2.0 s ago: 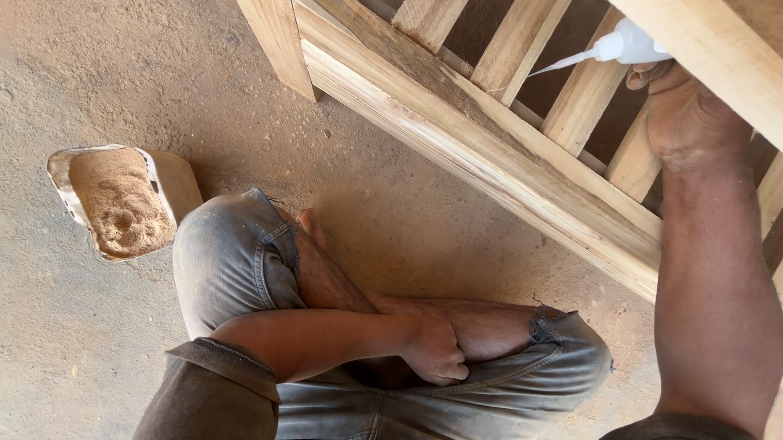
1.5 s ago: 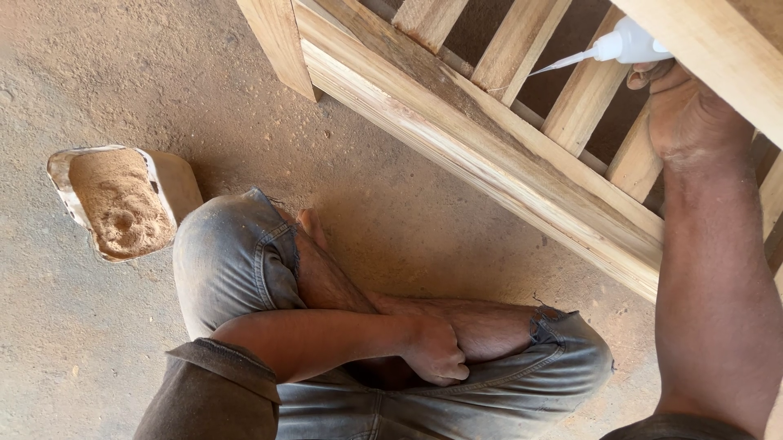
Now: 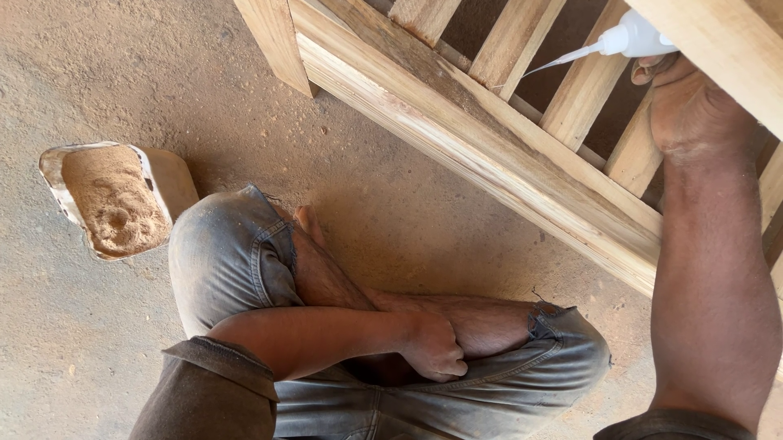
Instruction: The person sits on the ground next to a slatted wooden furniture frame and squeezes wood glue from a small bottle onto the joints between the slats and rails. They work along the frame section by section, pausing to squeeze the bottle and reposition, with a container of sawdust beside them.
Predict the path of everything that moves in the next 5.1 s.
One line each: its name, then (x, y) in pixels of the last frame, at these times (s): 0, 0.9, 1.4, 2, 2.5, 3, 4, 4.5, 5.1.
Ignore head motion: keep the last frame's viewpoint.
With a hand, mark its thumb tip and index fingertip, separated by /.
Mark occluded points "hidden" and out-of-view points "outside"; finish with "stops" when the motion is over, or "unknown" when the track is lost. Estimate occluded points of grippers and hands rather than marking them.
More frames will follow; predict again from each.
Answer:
right hand: (724, 56)/(683, 33) (728, 59)/(686, 33) (728, 60)/(685, 32) (713, 48)/(678, 39) (714, 44)/(680, 42) (706, 48)/(680, 47) (718, 53)/(681, 50) (702, 49)/(678, 56) (726, 51)/(686, 48)

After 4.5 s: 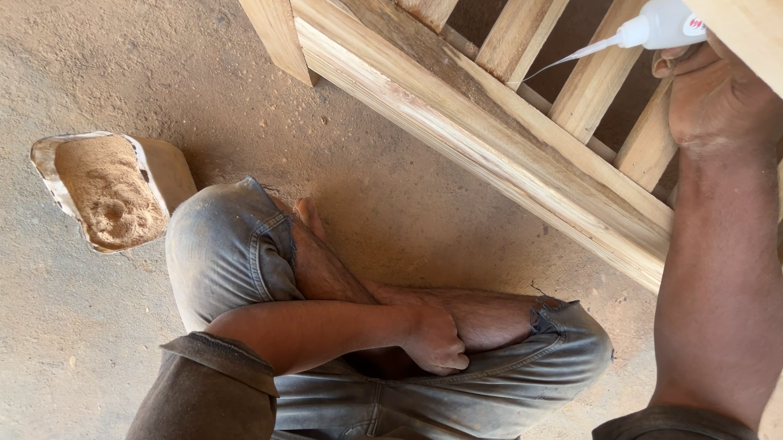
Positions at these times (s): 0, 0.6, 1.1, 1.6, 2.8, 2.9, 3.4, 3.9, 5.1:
right hand: (725, 35)/(699, 42) (753, 36)/(709, 34) (740, 41)/(703, 40) (741, 40)/(704, 41) (737, 40)/(704, 42) (737, 39)/(703, 42) (735, 38)/(701, 42) (732, 39)/(699, 43) (752, 34)/(699, 45)

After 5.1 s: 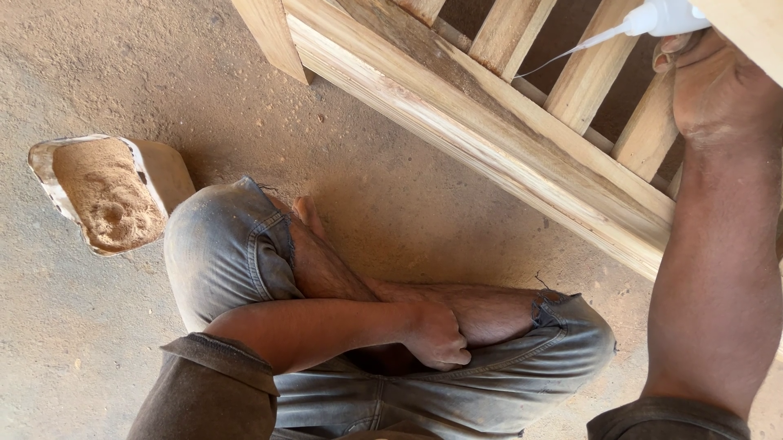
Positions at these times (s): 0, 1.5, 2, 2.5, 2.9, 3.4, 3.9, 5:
small white glue bottle with thin nozzle: (668, 16) hidden hidden (662, 19) (653, 18) (663, 15) (655, 19) (555, 275)
left hand: (455, 373)/(454, 354) (456, 371)/(453, 353) (456, 371)/(456, 352) (456, 372)/(456, 353) (457, 371)/(455, 354) (457, 372)/(455, 352) (459, 372)/(456, 353) (488, 351)/(484, 338)

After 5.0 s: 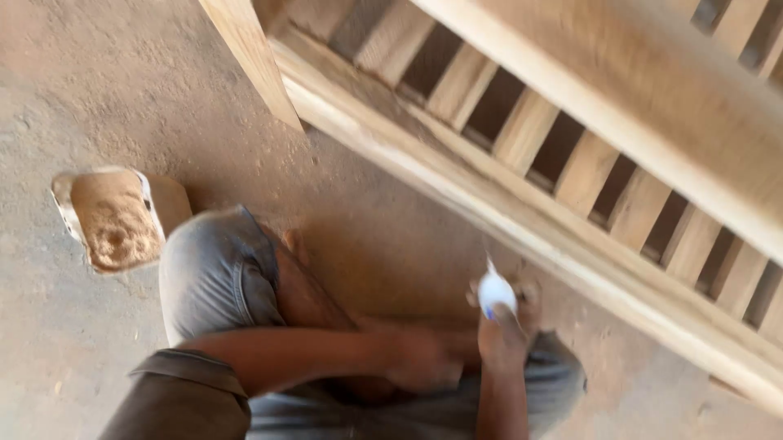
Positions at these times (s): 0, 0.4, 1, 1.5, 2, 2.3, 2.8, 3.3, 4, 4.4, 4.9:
small white glue bottle with thin nozzle: (495, 295) (464, 296) (455, 296) (450, 298) (447, 300) (445, 300) (445, 300) (461, 297) (467, 297) (469, 297) (477, 298)
left hand: (447, 373)/(445, 362) (438, 253)/(444, 243) (429, 266)/(436, 262) (422, 263)/(427, 260) (413, 259)/(418, 258) (408, 256)/(413, 256) (394, 240)/(399, 243) (396, 242)/(409, 232) (409, 249)/(417, 232) (420, 262)/(415, 251) (418, 252)/(415, 246)
right hand: (501, 304)/(515, 286) (473, 308)/(487, 291) (452, 309)/(462, 289) (444, 309)/(453, 289) (437, 310)/(445, 289) (433, 310)/(443, 289) (434, 309)/(441, 289) (451, 310)/(458, 289) (460, 311)/(469, 289) (462, 311)/(471, 289) (469, 314)/(480, 292)

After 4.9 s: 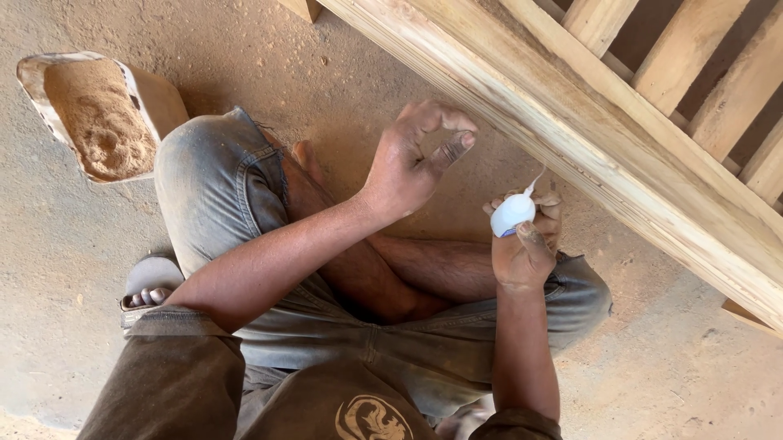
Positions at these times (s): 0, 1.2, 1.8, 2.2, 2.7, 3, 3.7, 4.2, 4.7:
small white glue bottle with thin nozzle: (513, 215) (499, 188) (447, 173) stops
left hand: (472, 144)/(469, 137) (422, 217)/(432, 208) (403, 256)/(425, 244) (71, 179)/(57, 154) (89, 167)/(84, 182) (90, 163)/(92, 169) (381, 75)/(423, 84) (608, 81)/(639, 55) (626, 155)/(678, 55)
right hand: (522, 224)/(536, 200) (492, 213)/(524, 183) (427, 194)/(439, 172) (447, 232)/(475, 192) (452, 252)/(477, 214) (456, 251)/(481, 216) (462, 247)/(483, 213) (467, 238)/(481, 207) (472, 242)/(488, 212)

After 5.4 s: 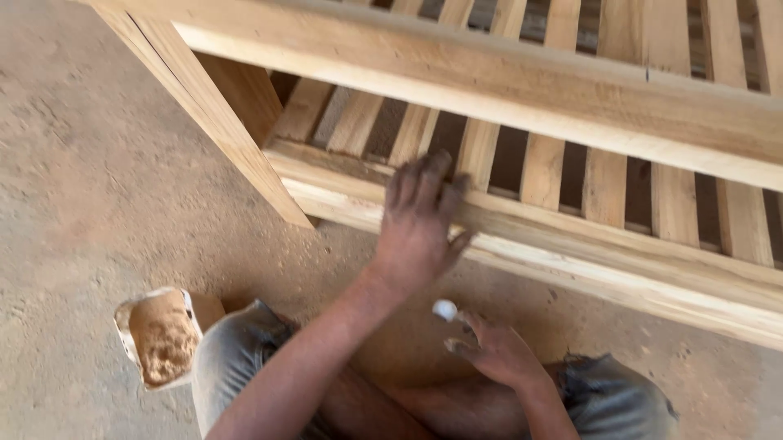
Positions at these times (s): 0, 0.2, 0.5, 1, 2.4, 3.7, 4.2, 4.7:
left hand: (475, 229)/(465, 171) (484, 237)/(477, 177) (485, 238)/(481, 180) (491, 241)/(483, 185) (477, 235)/(467, 180) (477, 230)/(469, 179) (472, 222)/(453, 170) (464, 220)/(445, 177)

